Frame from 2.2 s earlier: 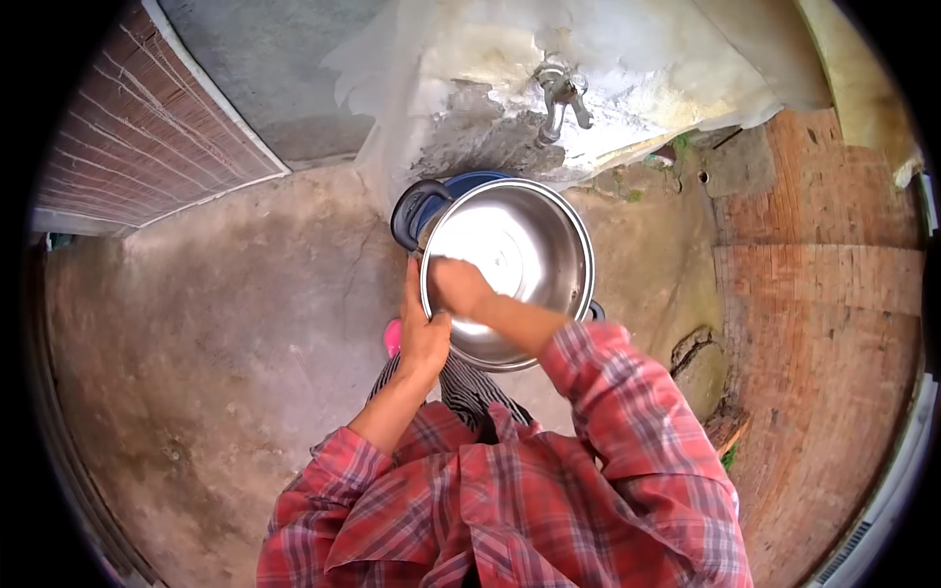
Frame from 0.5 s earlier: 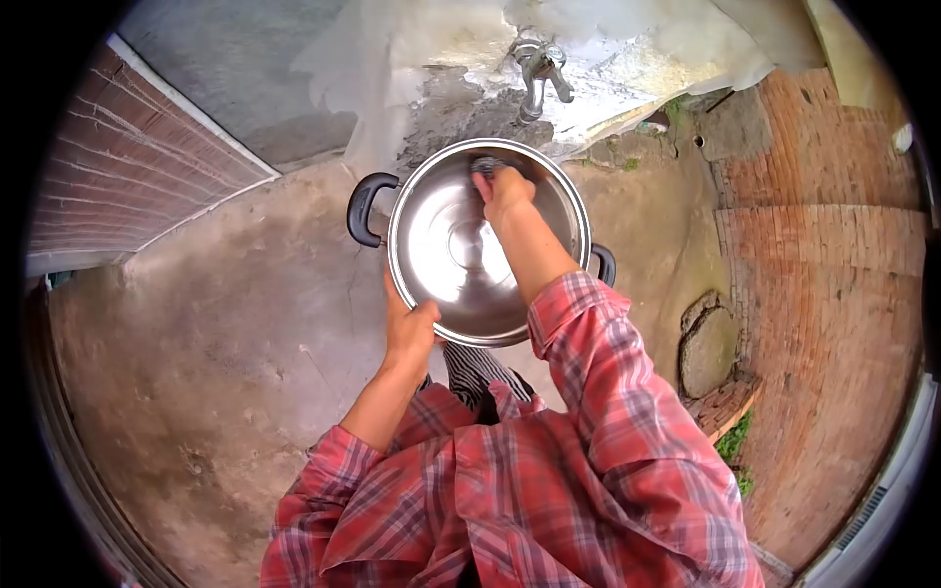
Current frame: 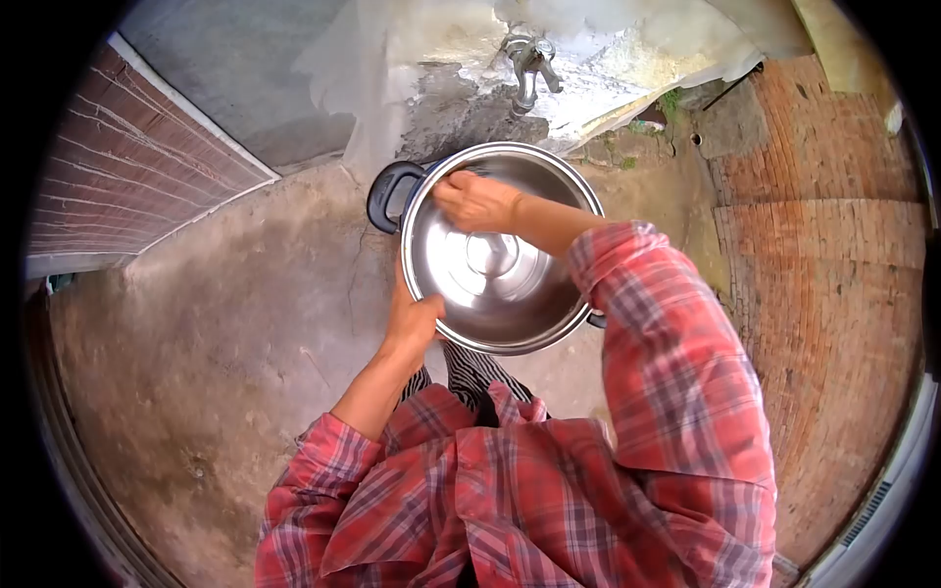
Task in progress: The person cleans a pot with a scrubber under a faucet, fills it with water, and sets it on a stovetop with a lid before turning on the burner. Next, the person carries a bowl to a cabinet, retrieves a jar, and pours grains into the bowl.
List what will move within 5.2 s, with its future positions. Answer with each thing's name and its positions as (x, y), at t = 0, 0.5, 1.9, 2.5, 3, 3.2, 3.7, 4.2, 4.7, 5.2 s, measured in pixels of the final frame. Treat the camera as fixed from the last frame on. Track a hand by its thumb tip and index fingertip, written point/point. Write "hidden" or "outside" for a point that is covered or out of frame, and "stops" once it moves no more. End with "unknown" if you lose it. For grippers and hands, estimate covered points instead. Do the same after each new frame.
steel pot with black handles: (503, 248) (489, 231) (525, 214) (513, 208) (492, 253) (529, 300) (527, 311) (520, 310) (545, 335) (562, 367)
steel wool scrubber: (473, 173) (485, 247) (611, 81) (603, 89) (604, 369) (486, 455) (456, 380) (467, 372) (487, 382) (490, 409)
metal faucet handle: (551, 76) (551, 76) (570, 67) (575, 65) (557, 80) stops
left hand: (435, 314)/(414, 258) (434, 290)/(407, 245) (463, 228)/(456, 185) (460, 216)/(459, 183) (412, 237)/(426, 253) (453, 272)/(484, 255) (456, 287)/(492, 241) (489, 283)/(503, 257) (530, 308)/(537, 273) (520, 324)/(524, 328)
right hand: (472, 205)/(465, 198) (487, 260)/(494, 244) (586, 70)/(608, 72) (580, 75)/(593, 78) (624, 332)/(631, 342) (527, 439)/(518, 444) (485, 379)/(503, 388) (500, 371)/(496, 384) (517, 388)/(499, 390) (523, 421)/(529, 431)

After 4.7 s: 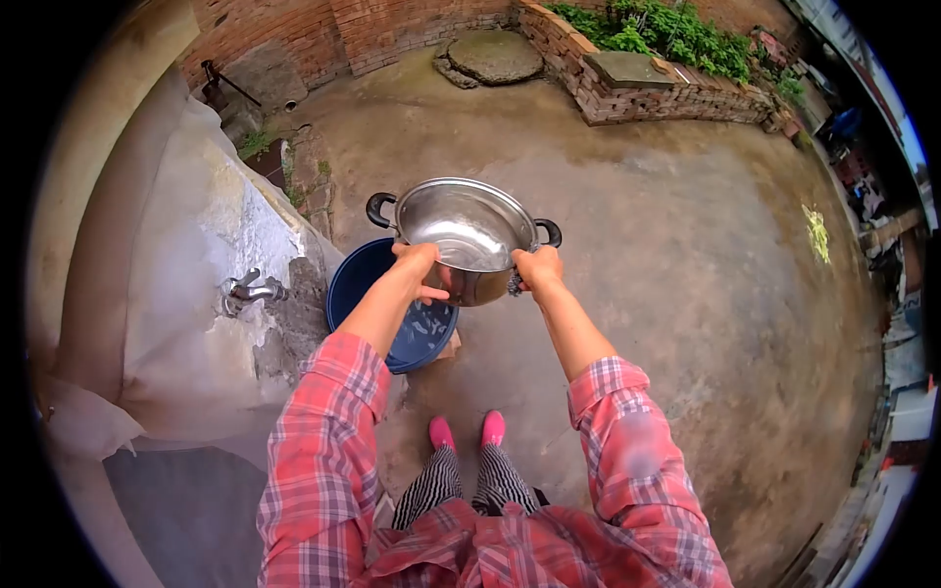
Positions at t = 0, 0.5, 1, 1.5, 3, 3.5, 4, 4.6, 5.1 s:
steel pot with black handles: (465, 237) (491, 216) (426, 189) (340, 208) (395, 219) (388, 214) (406, 271) (364, 269) (354, 268)
steel wool scrubber: (516, 281) (539, 276) (507, 248) (388, 259) (588, 299) (549, 264) (329, 221) (270, 254) (253, 239)
left hand: (440, 255)/(414, 252) (457, 260)/(465, 254) (410, 252)/(413, 242) (328, 282)/(278, 267) (373, 269)/(301, 266) (366, 276)/(319, 258) (394, 324)/(376, 315) (357, 322)/(344, 318) (351, 323)/(333, 318)
right hand: (517, 254)/(523, 269) (544, 245)/(557, 237) (501, 228)/(510, 217) (391, 243)/(390, 243) (591, 299)/(594, 292) (551, 254)/(552, 247) (299, 235)/(311, 232) (245, 269)/(260, 255) (231, 264)/(254, 244)

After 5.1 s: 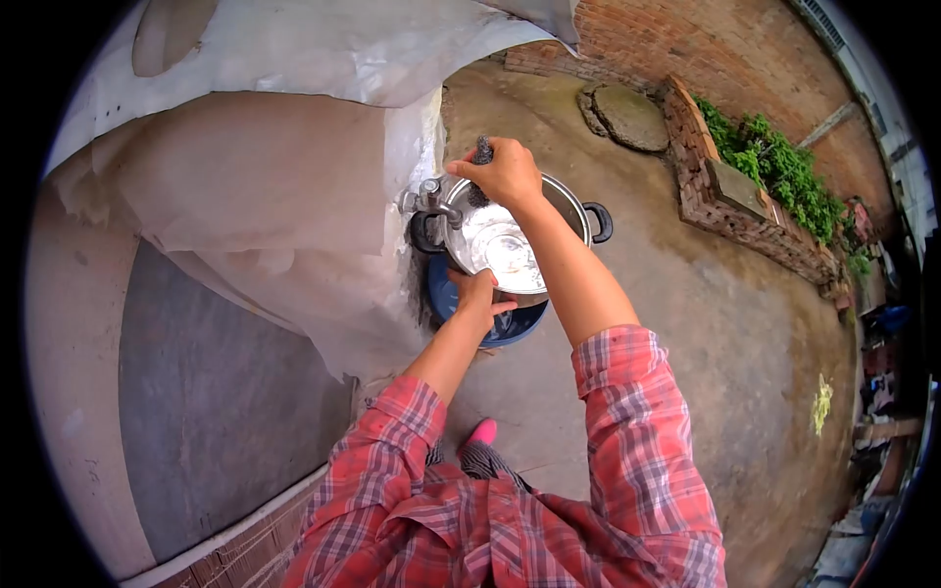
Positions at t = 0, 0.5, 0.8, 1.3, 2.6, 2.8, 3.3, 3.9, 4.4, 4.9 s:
steel pot with black handles: (515, 240) (512, 233) (522, 233) (512, 241) (503, 261) (500, 264) (500, 269) (501, 280) stops
steel wool scrubber: (481, 166) (640, 351) (570, 315) (549, 307) (627, 318) (621, 307) (611, 191) (517, 152) (490, 162) (490, 158)
left hand: (492, 281)/(463, 268) (499, 277)/(464, 270) (512, 281)/(472, 271) (511, 290)/(464, 292) (495, 320)/(476, 313) (492, 325)/(479, 314) (489, 332)/(480, 317) (486, 349)/(485, 331) (484, 357)/(466, 333) (480, 357)/(473, 333)
right hand: (450, 171)/(474, 169) (634, 344)/(640, 339) (584, 282)/(564, 295) (550, 286)/(541, 288) (621, 305)/(625, 308) (613, 291)/(619, 297) (590, 184)/(596, 186) (491, 155)/(501, 150) (458, 170)/(459, 159) (458, 167)/(459, 159)

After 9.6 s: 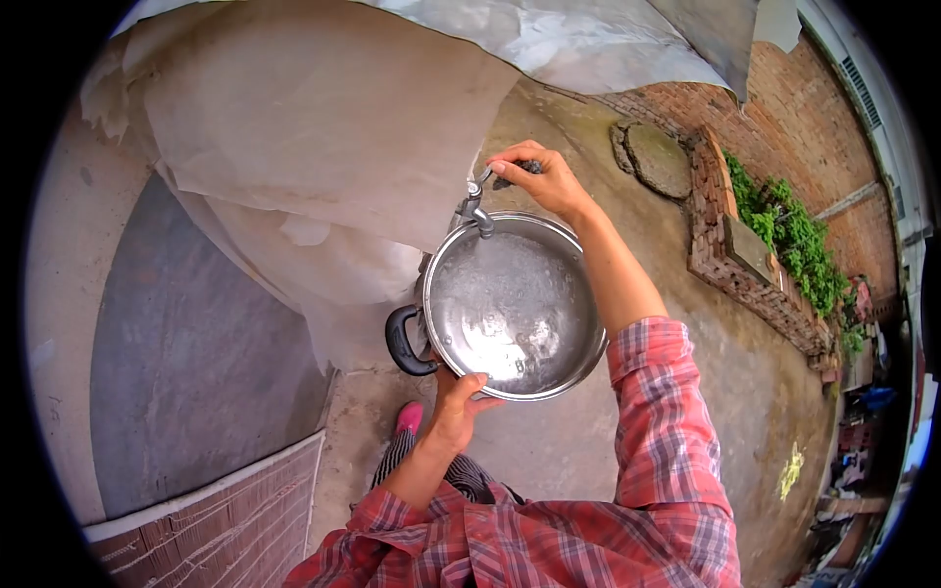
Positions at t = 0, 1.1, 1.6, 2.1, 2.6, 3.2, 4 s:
steel pot with black handles: (515, 306) (515, 315) (507, 357) (435, 438) (311, 496) (290, 491) (305, 488)
steel wool scrubber: (523, 169) (589, 387) (564, 421) (486, 477) (404, 523) hidden hidden
left hand: (478, 378)/(465, 343) (467, 376)/(464, 343) (473, 425)/(456, 387) (417, 519)/(404, 474) (331, 570)/(308, 533) (330, 561)/(313, 532) (342, 559)/(323, 530)
right hand: (495, 168)/(491, 164) (610, 344)/(582, 355) (560, 395)/(556, 400) (507, 464)/(501, 457) (378, 504)/(375, 490) (296, 435)/(321, 429) (352, 452)/(348, 450)

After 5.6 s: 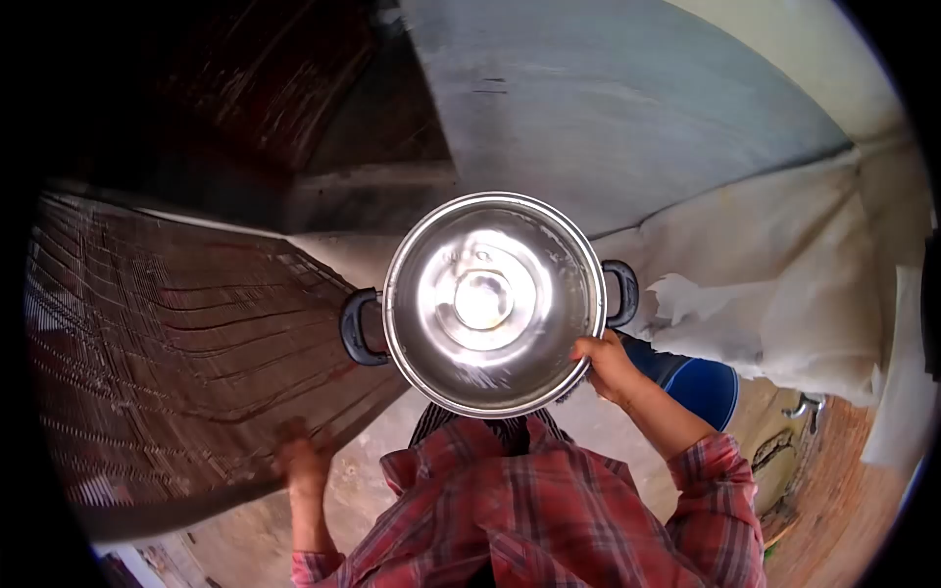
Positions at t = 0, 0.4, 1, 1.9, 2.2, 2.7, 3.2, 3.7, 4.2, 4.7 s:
steel pot with black handles: (494, 304) (375, 271) (298, 148) outside outside outside outside outside outside outside
bamboo door curtain: (191, 360) (202, 383) hidden hidden hidden hidden hidden hidden hidden hidden
left hand: (327, 433)/(301, 422) (278, 427)/(284, 429) (248, 189)/(267, 181) outside outside outside outside outside outside outside
right hand: (573, 349)/(567, 344) (433, 268)/(433, 266) (341, 131)/(342, 138) outside outside outside outside outside stops

